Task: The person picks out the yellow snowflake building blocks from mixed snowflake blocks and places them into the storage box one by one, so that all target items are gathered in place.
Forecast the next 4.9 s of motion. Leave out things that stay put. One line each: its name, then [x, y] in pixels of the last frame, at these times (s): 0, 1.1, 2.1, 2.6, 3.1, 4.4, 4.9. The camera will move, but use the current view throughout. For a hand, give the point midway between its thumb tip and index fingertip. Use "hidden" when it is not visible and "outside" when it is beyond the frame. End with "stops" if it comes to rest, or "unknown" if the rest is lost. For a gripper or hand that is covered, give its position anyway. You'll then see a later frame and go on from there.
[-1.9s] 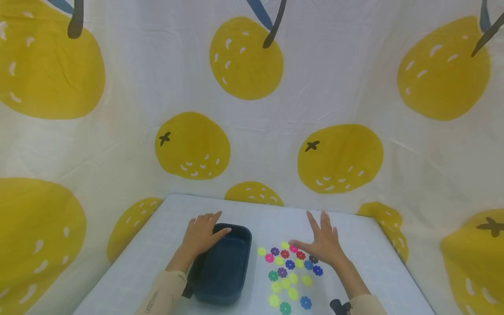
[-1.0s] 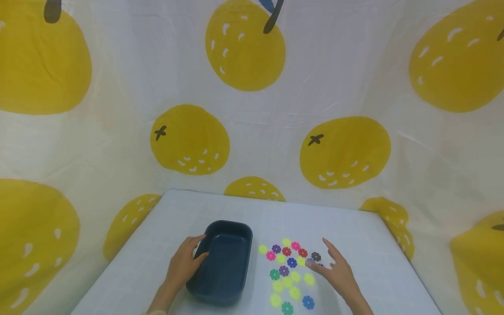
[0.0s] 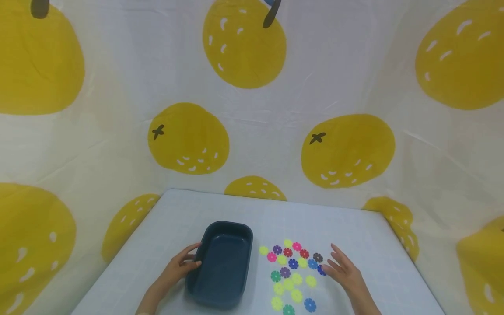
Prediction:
yellow snowflake block: [311, 282] [311, 282] [311, 282] [311, 282] [311, 280] [306, 264] [289, 244]
right hand: [326, 253] [327, 253] [310, 282] [310, 283] [311, 285] [309, 264] [291, 245]

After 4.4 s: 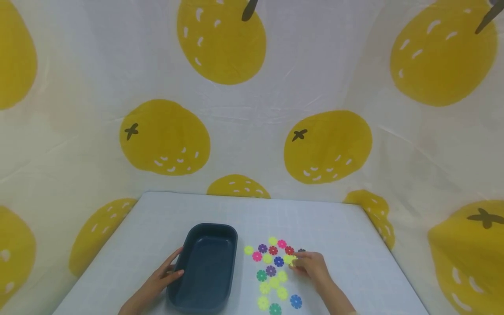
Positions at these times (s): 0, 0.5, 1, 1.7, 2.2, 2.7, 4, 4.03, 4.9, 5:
yellow snowflake block: [292, 261] [275, 243] [251, 235] [216, 234] [203, 235] [202, 238] [202, 244] stops
right hand: [295, 261] [277, 243] [250, 234] [215, 234] [203, 235] [202, 238] [207, 242] [207, 242] [206, 238] [205, 234]

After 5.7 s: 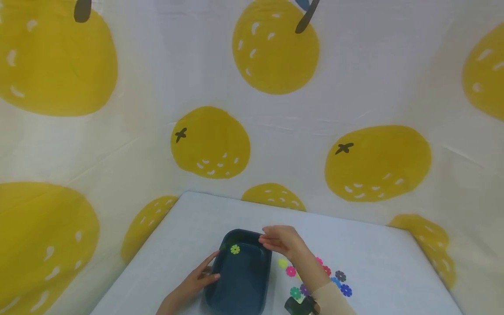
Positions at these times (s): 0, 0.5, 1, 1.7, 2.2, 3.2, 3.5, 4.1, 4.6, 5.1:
yellow snowflake block: [307, 257] [307, 257] [307, 257] [307, 257] [307, 257] [306, 255] [307, 254] [309, 250] [300, 243] [282, 239]
right hand: [262, 232] [290, 243] [319, 247] [315, 252] [312, 254] [307, 258] [307, 256] [312, 251] [303, 243] [284, 239]

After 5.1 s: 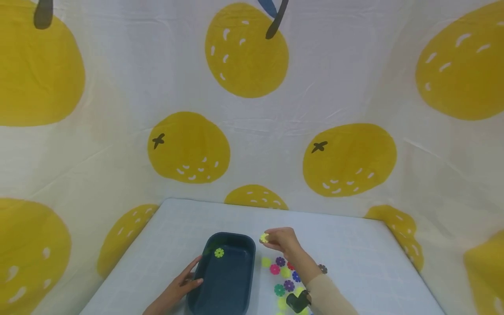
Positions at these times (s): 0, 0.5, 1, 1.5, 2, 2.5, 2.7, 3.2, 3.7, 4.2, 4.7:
yellow snowflake block: [264, 238] [248, 239] [229, 247] [223, 254] [217, 263] stops
right hand: [265, 237] [248, 239] [229, 246] [221, 250] [224, 260] [227, 259] [230, 258] [227, 256] [224, 251] [234, 241] [263, 238]

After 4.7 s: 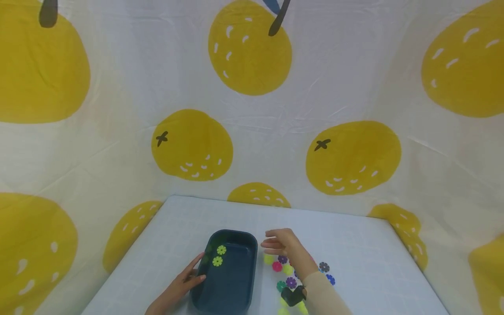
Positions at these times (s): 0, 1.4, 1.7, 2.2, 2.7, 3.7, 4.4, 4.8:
yellow snowflake block: [269, 259] [269, 259] [269, 259] [268, 258] [268, 258] [268, 257] [272, 251] [274, 248]
right hand: [266, 236] [274, 252] [271, 256] [268, 260] [268, 260] [270, 259] [272, 251] [276, 248]

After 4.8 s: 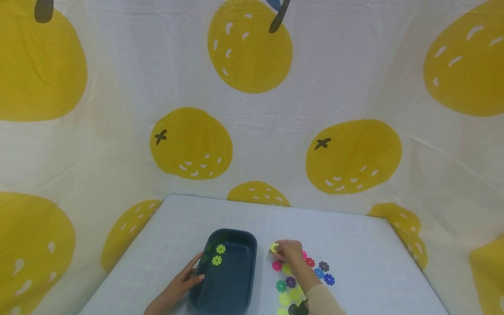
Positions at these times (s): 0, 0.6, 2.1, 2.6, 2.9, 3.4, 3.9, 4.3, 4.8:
yellow snowflake block: [274, 248] [275, 240] [247, 238] [233, 243] [227, 249] [223, 257] [219, 263] [216, 270] [212, 272]
right hand: [276, 247] [279, 241] [248, 237] [234, 242] [227, 249] [227, 256] [228, 260] [226, 265] [223, 265]

